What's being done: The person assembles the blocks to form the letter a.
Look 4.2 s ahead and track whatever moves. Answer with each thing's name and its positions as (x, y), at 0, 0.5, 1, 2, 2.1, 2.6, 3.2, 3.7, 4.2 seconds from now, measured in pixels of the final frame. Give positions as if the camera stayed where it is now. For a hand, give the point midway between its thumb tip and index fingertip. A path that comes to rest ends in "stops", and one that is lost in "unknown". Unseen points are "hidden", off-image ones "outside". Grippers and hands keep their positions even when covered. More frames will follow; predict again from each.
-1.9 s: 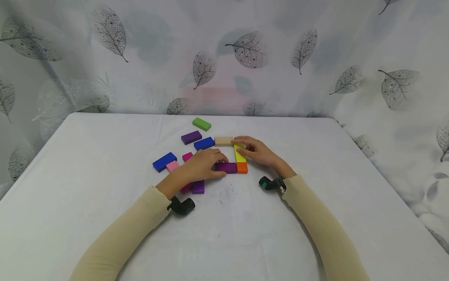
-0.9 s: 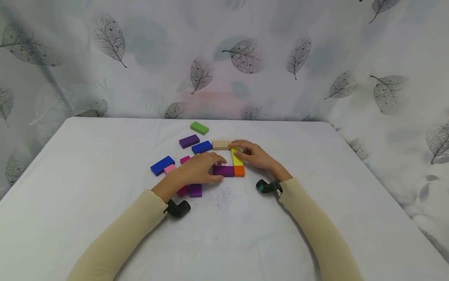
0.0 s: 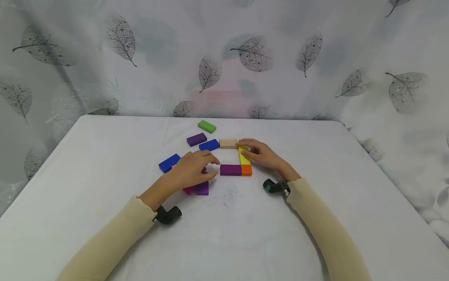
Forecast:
bright violet rectangular block: (202, 187) (202, 187) (203, 182) (207, 172) stops
left hand: (220, 170) (213, 176) (214, 184) (210, 178) (210, 177) (210, 176) (209, 176) (204, 170) (199, 163)

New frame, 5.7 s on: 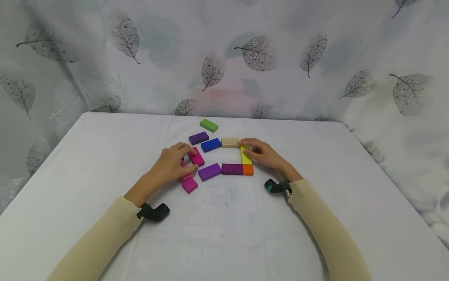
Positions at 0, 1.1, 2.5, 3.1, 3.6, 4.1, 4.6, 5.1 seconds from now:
long magenta block: (196, 157) (198, 161) (205, 193) (202, 193) (198, 191) stops
left hand: (197, 162) (199, 168) (205, 200) (201, 199) (196, 197) (197, 195) (190, 186) (181, 176)

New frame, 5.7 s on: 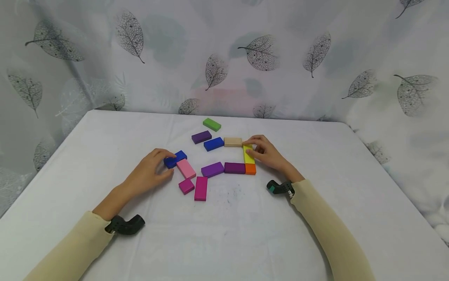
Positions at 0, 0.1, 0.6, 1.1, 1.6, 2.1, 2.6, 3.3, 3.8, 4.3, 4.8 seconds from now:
blue rectangular block: (175, 158) (175, 158) (176, 159) (174, 158) (173, 152) (176, 149) (187, 152) (208, 161) (224, 170) (237, 176) (246, 182)
left hand: (176, 164) (175, 163) (175, 162) (173, 161) (171, 156) (174, 152) (184, 156) (205, 165) (222, 173) (234, 179) (243, 186)

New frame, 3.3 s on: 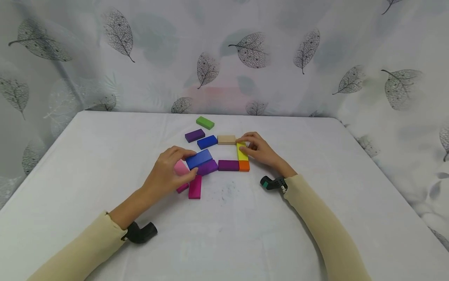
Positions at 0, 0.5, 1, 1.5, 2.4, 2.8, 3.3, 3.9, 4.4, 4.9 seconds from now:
blue rectangular block: (199, 159) (216, 167) (228, 173) (237, 180) (237, 180) (239, 185) (241, 185) (244, 181) stops
left hand: (198, 164) (214, 171) (227, 176) (236, 183) (239, 183) (241, 191) (241, 191) (244, 186) stops

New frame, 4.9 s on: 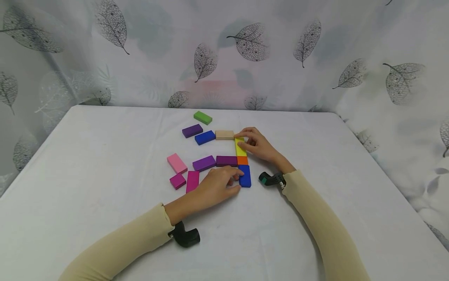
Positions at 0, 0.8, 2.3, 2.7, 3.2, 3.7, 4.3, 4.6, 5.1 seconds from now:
light pink rectangular block: (177, 163) (177, 163) (177, 163) (177, 165) (176, 166) (175, 163) (179, 163) (185, 167) (190, 173)
left hand: (244, 182) (225, 181) (182, 164) (178, 164) (178, 166) (177, 163) (182, 165) (189, 169) (194, 175)

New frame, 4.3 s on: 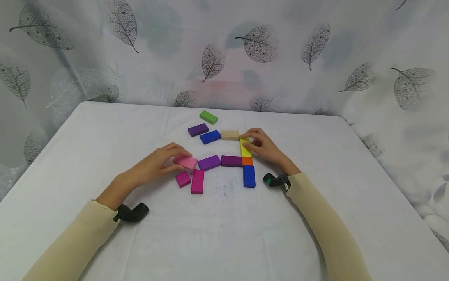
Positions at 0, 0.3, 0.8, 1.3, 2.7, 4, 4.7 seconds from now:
light pink rectangular block: (186, 162) (191, 165) (197, 171) (203, 178) (213, 201) stops
left hand: (189, 164) (195, 167) (200, 174) (206, 181) (217, 205) stops

